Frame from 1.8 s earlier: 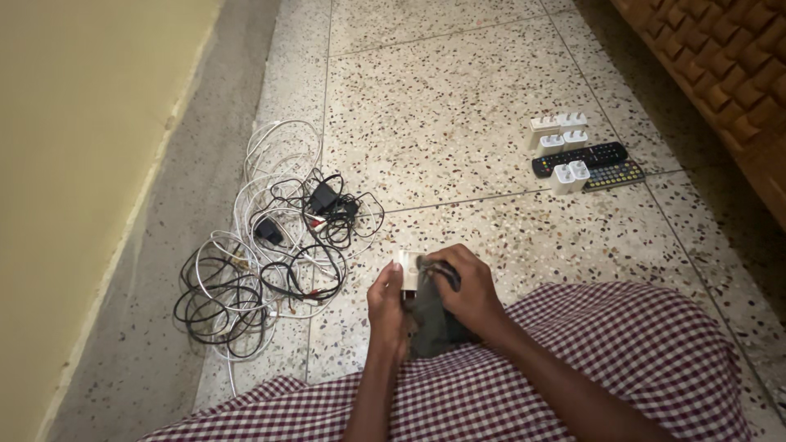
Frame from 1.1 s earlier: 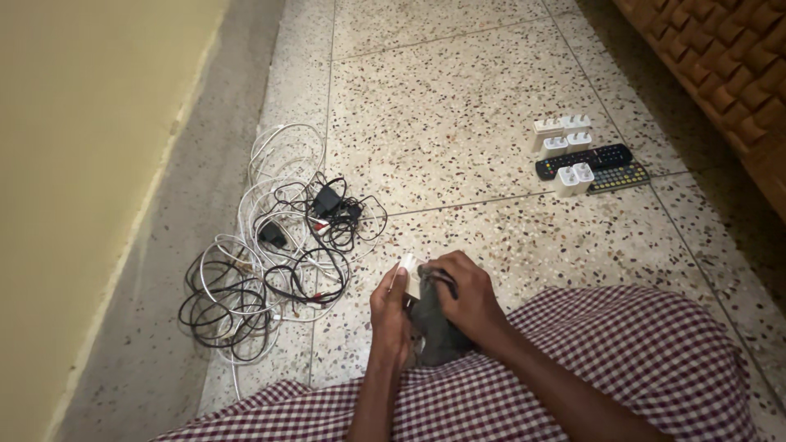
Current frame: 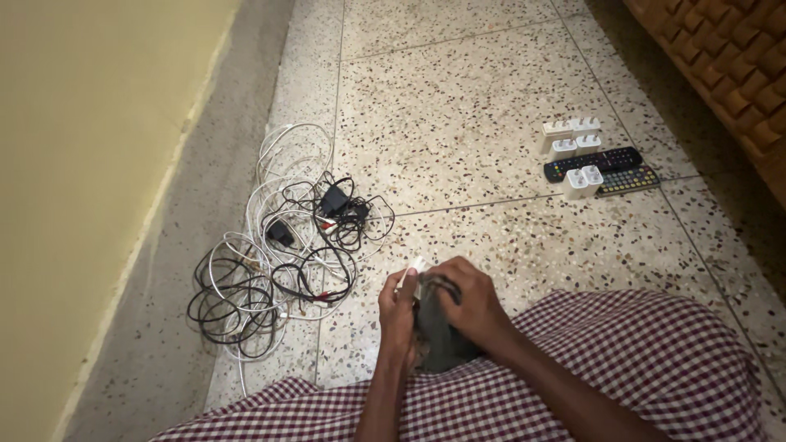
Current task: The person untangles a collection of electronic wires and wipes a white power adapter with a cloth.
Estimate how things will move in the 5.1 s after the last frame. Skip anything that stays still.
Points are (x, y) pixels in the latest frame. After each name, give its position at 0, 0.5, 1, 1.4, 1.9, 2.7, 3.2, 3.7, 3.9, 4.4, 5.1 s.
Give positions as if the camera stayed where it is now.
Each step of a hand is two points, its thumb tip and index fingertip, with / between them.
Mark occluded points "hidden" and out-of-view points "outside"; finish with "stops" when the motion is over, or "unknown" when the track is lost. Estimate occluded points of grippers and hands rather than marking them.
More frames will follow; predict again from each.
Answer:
white power adapter: (415, 273) (419, 278) (421, 277) (424, 274) (424, 275) (430, 274) (422, 282) (429, 274) (432, 279) (437, 274) (438, 273)
left hand: (411, 273)/(418, 273) (422, 282)/(420, 273) (416, 280)/(420, 273) (418, 278)/(421, 272) (416, 279)/(421, 272) (425, 284)/(425, 272) stops
right hand: (441, 290)/(430, 273) (453, 278)/(448, 264) (446, 291)/(439, 274) (441, 309)/(429, 292) (451, 287)/(445, 268) (457, 275)/(452, 259) (451, 286)/(442, 266) (444, 301)/(430, 278) (456, 280)/(450, 262) (445, 301)/(437, 284) (445, 296)/(441, 278)

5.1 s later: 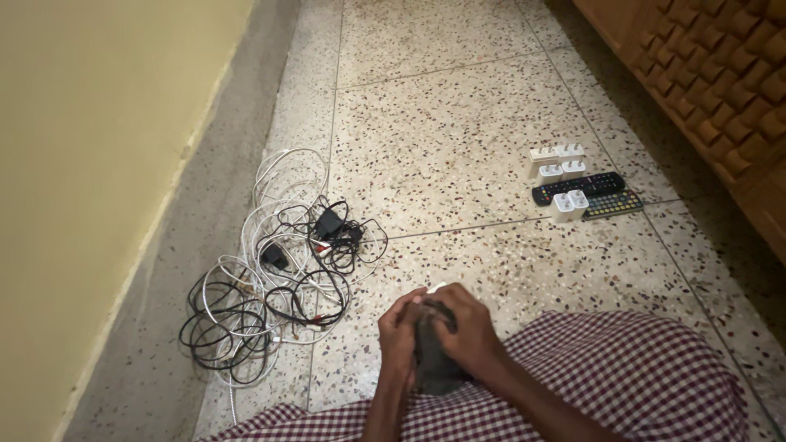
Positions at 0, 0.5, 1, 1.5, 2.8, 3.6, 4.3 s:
left hand: (418, 301)/(425, 293) (422, 301)/(429, 294) (414, 294)/(422, 287) (415, 294)/(422, 287) (423, 309)/(409, 283) (417, 300)/(420, 292) (419, 300)/(424, 295)
right hand: (440, 314)/(436, 296) (448, 296)/(445, 282) (456, 300)/(445, 280) (438, 316)/(426, 295) (444, 303)/(434, 287) (443, 309)/(438, 295) (441, 322)/(436, 305)

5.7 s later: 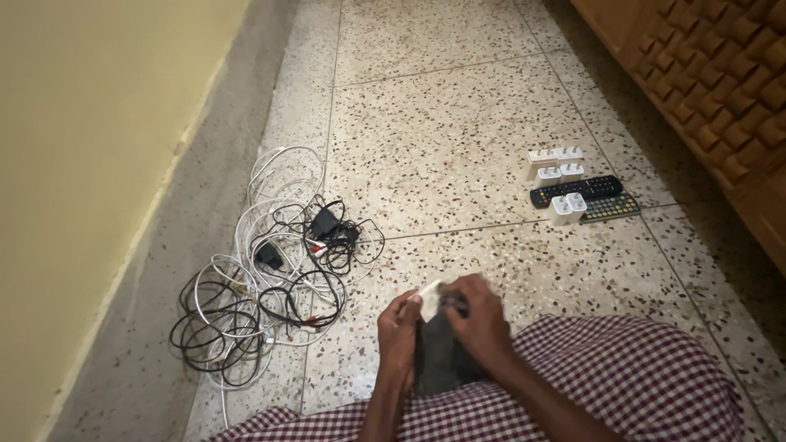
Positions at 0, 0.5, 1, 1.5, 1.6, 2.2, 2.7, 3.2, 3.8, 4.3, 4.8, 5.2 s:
right hand: (448, 307)/(449, 289) (435, 327)/(422, 301) (437, 327)/(433, 312) (445, 304)/(447, 286) (445, 305)/(444, 288) (431, 322)/(426, 301) (451, 293)/(440, 277) (449, 305)/(435, 283) (442, 309)/(433, 291) (452, 291)/(448, 276) (444, 301)/(440, 285) (453, 296)/(445, 277)

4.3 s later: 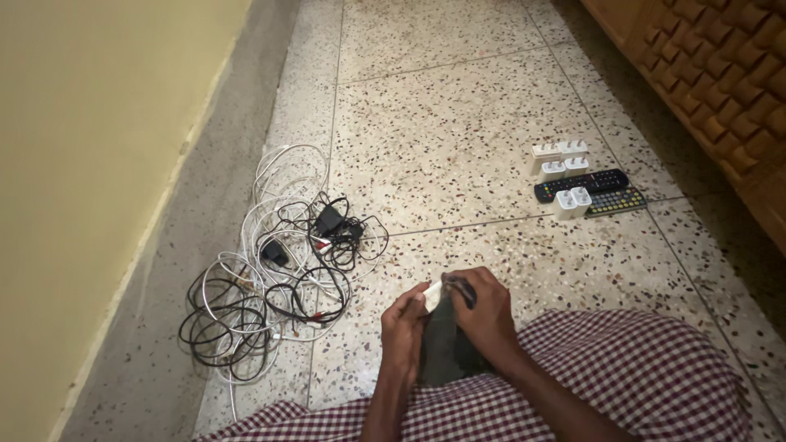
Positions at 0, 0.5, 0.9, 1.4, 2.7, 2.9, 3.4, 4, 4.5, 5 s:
white power adapter: (431, 295) (427, 294) (431, 292) hidden (421, 296) (421, 295) (422, 295) (414, 291) (415, 301) (426, 299)
dark green cloth: (447, 338) (441, 341) (445, 338) (439, 352) (448, 337) (446, 332) (446, 335) (448, 335) (459, 312) (450, 326)
left hand: (422, 297)/(430, 288) (417, 295)/(424, 286) (417, 295)/(425, 287) (421, 298)/(427, 289) (420, 297)/(423, 286) (422, 298)/(423, 287) (422, 295)/(424, 287) (411, 294)/(398, 289) (417, 298)/(407, 287) (429, 298)/(439, 291)
right hand: (454, 289)/(450, 275) (446, 300)/(443, 284) (455, 295)/(447, 276) (438, 313)/(433, 295) (453, 294)/(451, 290) (449, 289)/(450, 281) (450, 291)/(449, 290) (459, 289)/(460, 287) (469, 269)/(466, 261) (451, 283)/(457, 280)

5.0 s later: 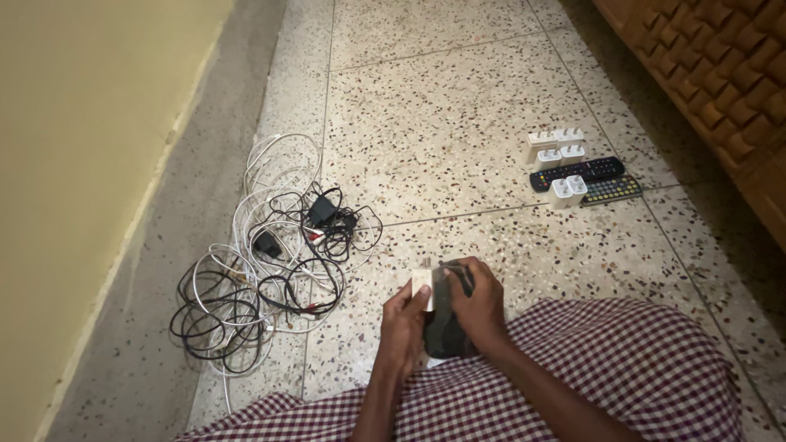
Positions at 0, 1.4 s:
white power adapter: (422, 287) (401, 290)
dark green cloth: (447, 314) (435, 327)
left hand: (426, 286)/(437, 279) (405, 282)/(402, 279)
right hand: (448, 271)/(454, 268) (433, 290)/(427, 295)

